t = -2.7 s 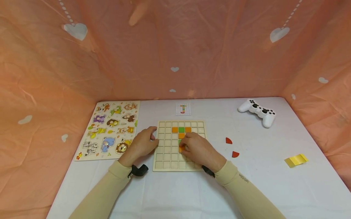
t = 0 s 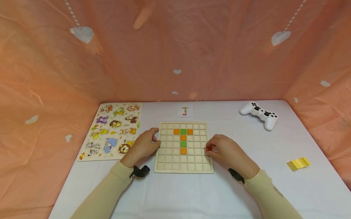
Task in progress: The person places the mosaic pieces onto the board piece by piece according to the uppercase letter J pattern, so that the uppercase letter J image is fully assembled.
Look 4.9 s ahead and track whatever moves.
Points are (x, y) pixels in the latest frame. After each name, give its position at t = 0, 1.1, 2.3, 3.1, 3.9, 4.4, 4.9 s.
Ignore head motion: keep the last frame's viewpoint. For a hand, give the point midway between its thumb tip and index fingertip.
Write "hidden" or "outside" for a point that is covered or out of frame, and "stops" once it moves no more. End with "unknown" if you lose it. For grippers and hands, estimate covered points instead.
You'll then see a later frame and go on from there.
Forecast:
red quarter-circle mosaic piece: (208, 149) (184, 155) (183, 157) stops
right hand: (206, 152) (181, 159) (181, 160) (182, 158) (221, 150) (229, 149) (225, 143)

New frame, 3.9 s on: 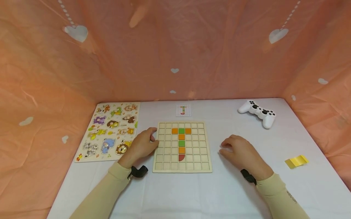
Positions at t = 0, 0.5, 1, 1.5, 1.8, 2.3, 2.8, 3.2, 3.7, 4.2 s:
red quarter-circle mosaic piece: (228, 141) (228, 141) (224, 138) (223, 138) (222, 138) (220, 138) (202, 140) (182, 148) (175, 155) (175, 156)
right hand: (220, 149) (228, 148) (223, 142) (222, 142) (221, 141) (219, 141) (200, 143) (181, 151) (174, 157) (174, 159)

